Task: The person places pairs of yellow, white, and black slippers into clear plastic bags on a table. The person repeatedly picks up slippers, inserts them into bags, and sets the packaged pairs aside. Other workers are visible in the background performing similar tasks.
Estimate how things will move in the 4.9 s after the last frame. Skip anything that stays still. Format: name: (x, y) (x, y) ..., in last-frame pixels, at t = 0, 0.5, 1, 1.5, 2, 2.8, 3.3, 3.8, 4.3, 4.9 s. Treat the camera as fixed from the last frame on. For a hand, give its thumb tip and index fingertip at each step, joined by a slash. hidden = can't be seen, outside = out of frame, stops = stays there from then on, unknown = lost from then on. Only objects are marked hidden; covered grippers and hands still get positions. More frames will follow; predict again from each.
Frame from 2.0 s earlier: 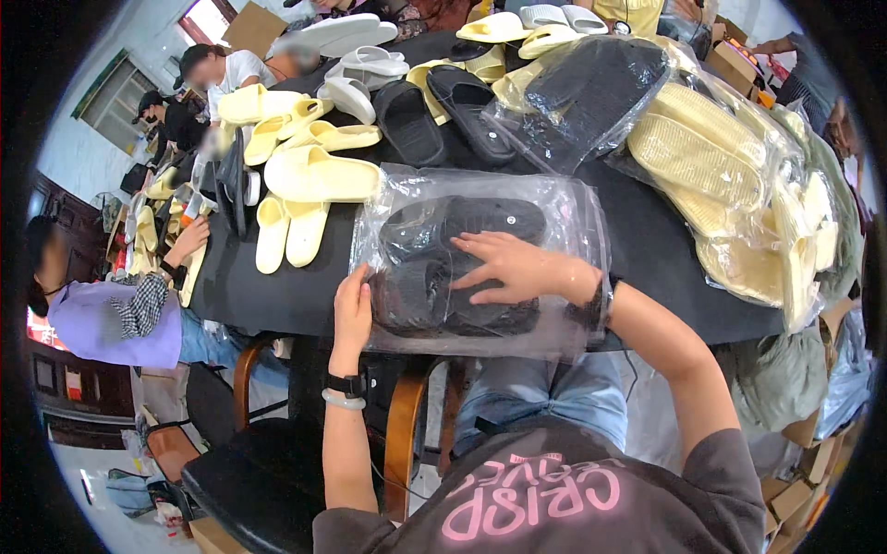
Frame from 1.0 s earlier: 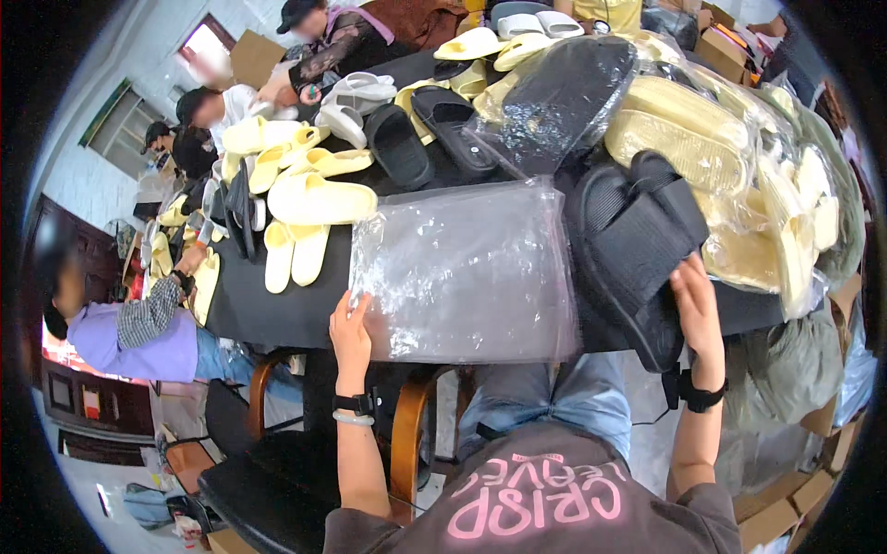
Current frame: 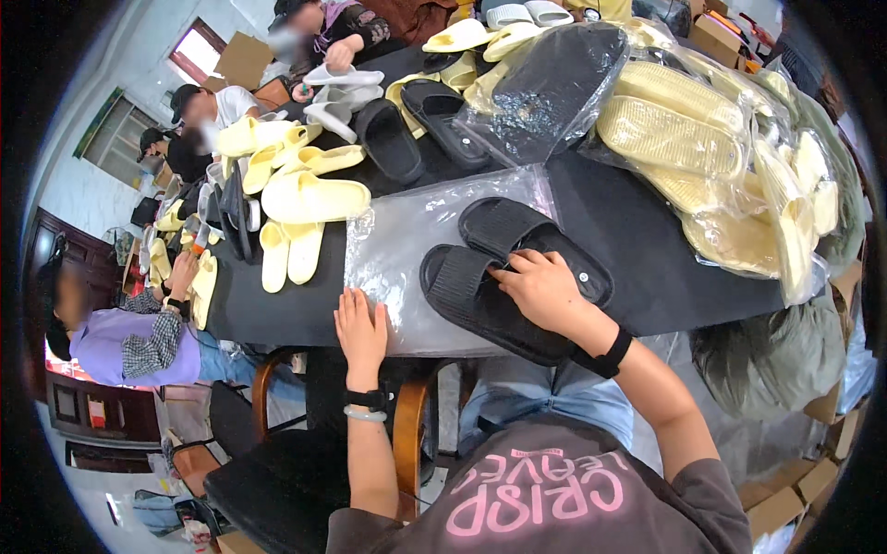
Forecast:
pair of black slippers: (510, 277) (511, 279) (464, 253) (472, 263) (453, 254) (256, 181) stops
pair of black slippers: (552, 91) (552, 91) (552, 91) (552, 91) (552, 91) (552, 91) (545, 70) (428, 10) (433, 256) (459, 263)
clear plastic bag: (450, 263) (452, 263) (468, 257) (478, 263) (507, 245) (527, 241) (527, 241) (527, 241) (527, 241) hidden
clear plastic bag: (543, 97) (543, 97) (543, 97) (543, 97) (543, 97) (543, 97) (533, 79) (441, 14) (424, 259) (440, 274)
left hand: (379, 306)/(354, 288) (393, 241)/(379, 220) (386, 253)/(376, 225) (369, 243)/(364, 223) (450, 252)/(443, 239) (368, 139)/(360, 111) (571, 121)/(547, 78) (420, 50)/(402, 36) (403, 290)/(411, 281) (478, 343)/(486, 332)
right hand: (505, 290)/(493, 271) (505, 289)/(495, 272) (453, 264)/(447, 232) (542, 294)/(543, 272) (540, 302)/(540, 285) (539, 307)/(537, 290) (532, 305)/(533, 286) (530, 309)/(528, 289) (538, 305)/(538, 287) (554, 289)/(559, 257)

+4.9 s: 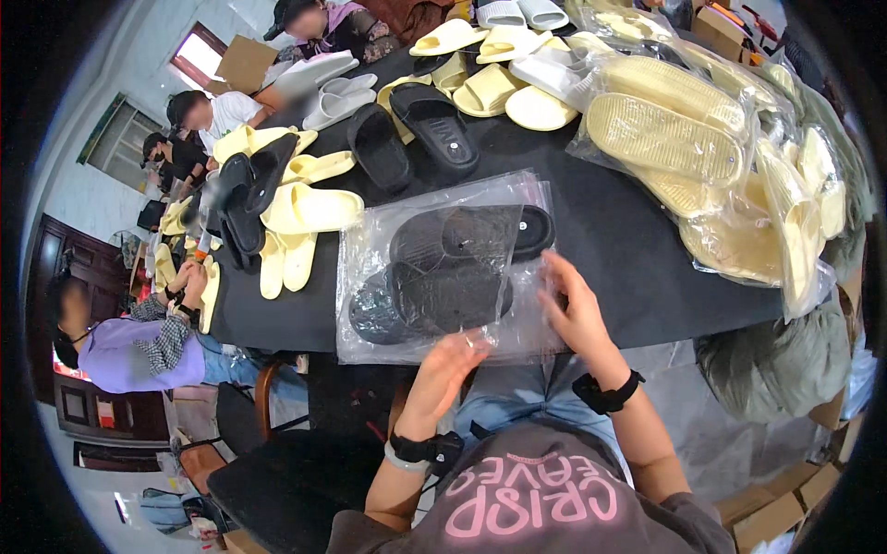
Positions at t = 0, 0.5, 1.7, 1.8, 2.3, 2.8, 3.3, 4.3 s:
pair of black slippers: (446, 270) (451, 272) (435, 280) (437, 281) (566, 261) (413, 302) (495, 284) (498, 278)
clear plastic bag: (427, 281) (435, 281) (435, 282) (437, 282) (445, 274) (506, 220) (437, 272) (445, 269)
left hand: (464, 350)/(473, 340) (357, 342)/(353, 327) (375, 312)/(363, 287) (372, 311)/(360, 287) (390, 315)/(371, 286) (390, 319)/(377, 292) (357, 334)/(337, 321) (351, 210)/(349, 211)
right hand: (543, 297)/(548, 264) (583, 264)/(565, 256) (448, 297)/(430, 295) (452, 289)/(428, 287) (582, 265)/(564, 250) (495, 324)/(471, 298) (496, 299)/(487, 268) (496, 298)/(486, 267)

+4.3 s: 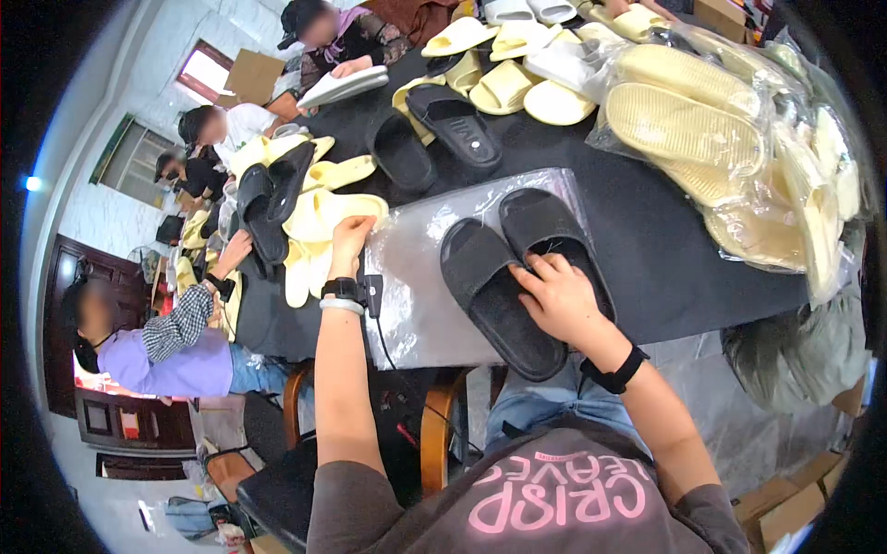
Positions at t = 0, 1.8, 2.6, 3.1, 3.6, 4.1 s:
pair of black slippers: (527, 277) (490, 271) (261, 185) (270, 182) stops
left hand: (373, 216)/(371, 217) (505, 280)/(488, 253) (273, 179)/(264, 166) (394, 251)/(386, 237) (373, 209)/(366, 206) (386, 289)/(367, 278)
right hand: (526, 297)/(515, 267) (565, 307)/(573, 267) (558, 318)/(563, 281) (562, 316)/(554, 292) (562, 314)/(554, 292) (586, 283)/(598, 244)

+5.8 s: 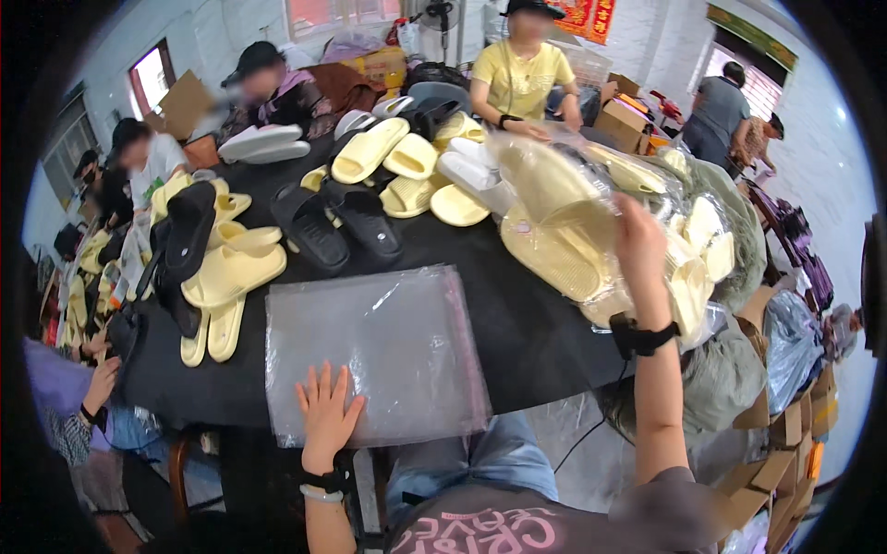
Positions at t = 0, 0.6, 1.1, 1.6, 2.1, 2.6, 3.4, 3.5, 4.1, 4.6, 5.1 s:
pair of yellow slippers: (561, 208) (360, 355) (353, 355) (363, 359) (361, 360) (365, 363) (381, 355) (408, 352) (535, 306) (375, 350) (375, 347)
clear plastic bag: (565, 215) (373, 352) (380, 358) (390, 356) (391, 355) (384, 356) (375, 354) stops
left hand: (360, 401)/(341, 369) (368, 403)/(357, 376) (353, 406)/(345, 382) (275, 430)/(270, 419) (265, 418)/(252, 401) (293, 374)/(287, 352) (300, 368)/(293, 348) (301, 369)/(292, 350) (315, 377)/(289, 352) (313, 384)/(295, 355) (374, 378)/(364, 345)
right hand: (619, 216)/(614, 199) (419, 266)/(412, 265) (473, 366)/(482, 338) (477, 382)/(505, 321) (481, 379)/(478, 340) (431, 384)/(413, 379) (379, 371)/(367, 359) (411, 367)/(399, 356) (553, 337)/(544, 331) (367, 375)/(363, 349) (447, 404)/(438, 379)

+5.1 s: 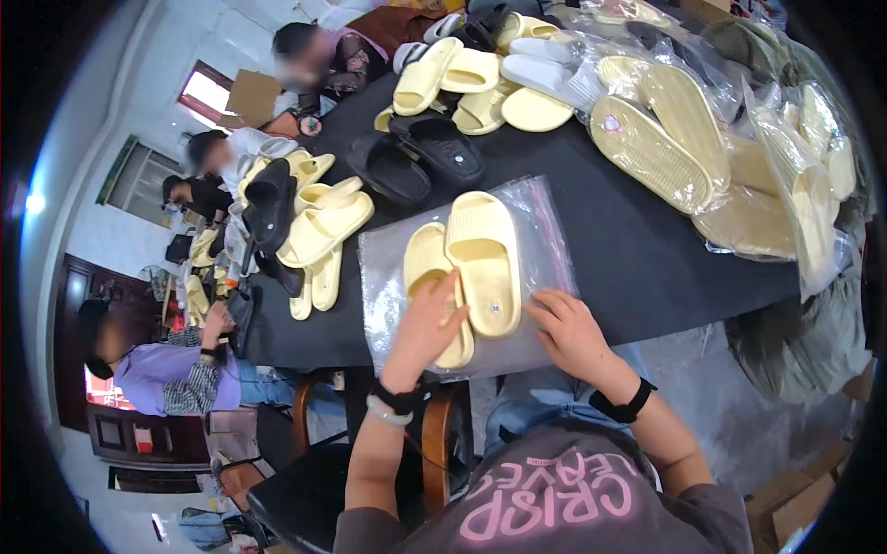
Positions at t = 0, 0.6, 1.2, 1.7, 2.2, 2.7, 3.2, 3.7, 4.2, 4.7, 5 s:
pair of yellow slippers: (463, 277) (327, 189) (327, 169) stops
pair of yellow slippers: (664, 138) (664, 138) (664, 138) (664, 138) (655, 121) (463, 206) (430, 286) (450, 284) stops
clear plastic bag: (667, 133) (667, 133) (667, 133) (667, 133) (662, 118) (503, 220) (464, 290) (471, 285) (476, 286) (463, 287) (461, 289)
left hand: (464, 309)/(453, 276) (326, 194)/(320, 185) (375, 296)/(359, 286) (400, 317)/(382, 298) (405, 315)/(387, 296) (409, 316)/(391, 297) (408, 325)/(389, 297) (385, 347)/(377, 334) (379, 343)/(370, 326) (396, 311)/(393, 293) (403, 311)/(396, 290)
right hand: (542, 334)/(531, 307) (539, 340)/(531, 314) (549, 316)/(547, 282) (574, 292)/(584, 248) (693, 188)/(672, 149) (617, 161)/(594, 146) (566, 256)/(573, 236) (571, 289)/(590, 247) (588, 272)/(583, 260) (494, 305)/(483, 284) (467, 317)/(462, 304)

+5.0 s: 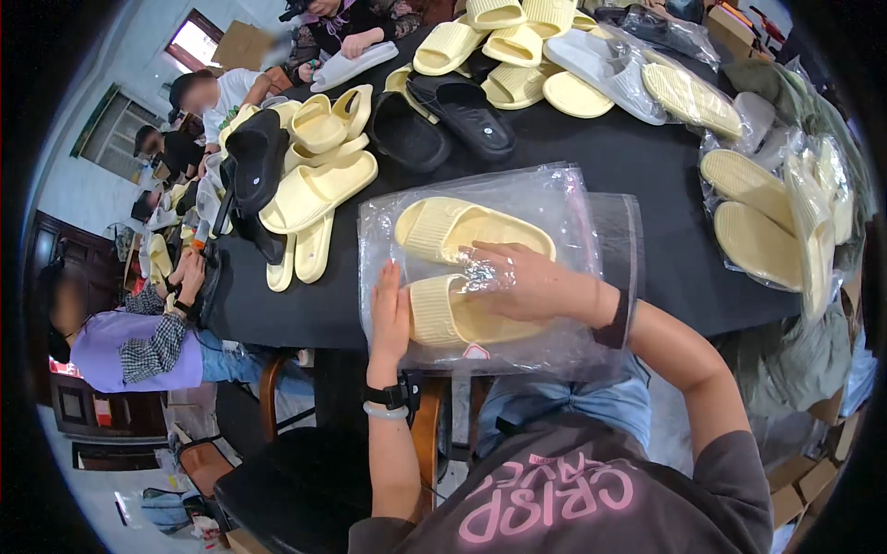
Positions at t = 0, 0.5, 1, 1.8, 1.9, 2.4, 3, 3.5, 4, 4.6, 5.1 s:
pair of yellow slippers: (474, 271) (533, 264) (683, 225) (501, 273) (505, 269) (505, 269) (501, 263) (306, 88) (276, 106) stops
clear plastic bag: (488, 273) (491, 276) (488, 270) (487, 271) (487, 271) (471, 265) (489, 263) (489, 263) (478, 266) stops
left hand: (402, 290)/(394, 265) (410, 288)/(396, 266) (408, 305)/(382, 277) (414, 311)/(385, 276) (403, 295)/(375, 260) (386, 247)/(366, 219) (495, 280)/(478, 252) (290, 118)/(283, 86) (365, 242)/(360, 217) (382, 251)/(369, 223) (462, 312)/(446, 276)
right hand: (486, 304)/(480, 289) (544, 290)/(531, 278) (698, 258)/(698, 248) (549, 310)/(547, 274) (562, 314)/(567, 275) (556, 317)/(562, 274) (556, 318)/(560, 277) (555, 320)/(559, 278) (555, 322)/(553, 290) (562, 321)/(556, 291) (573, 325)/(567, 295)

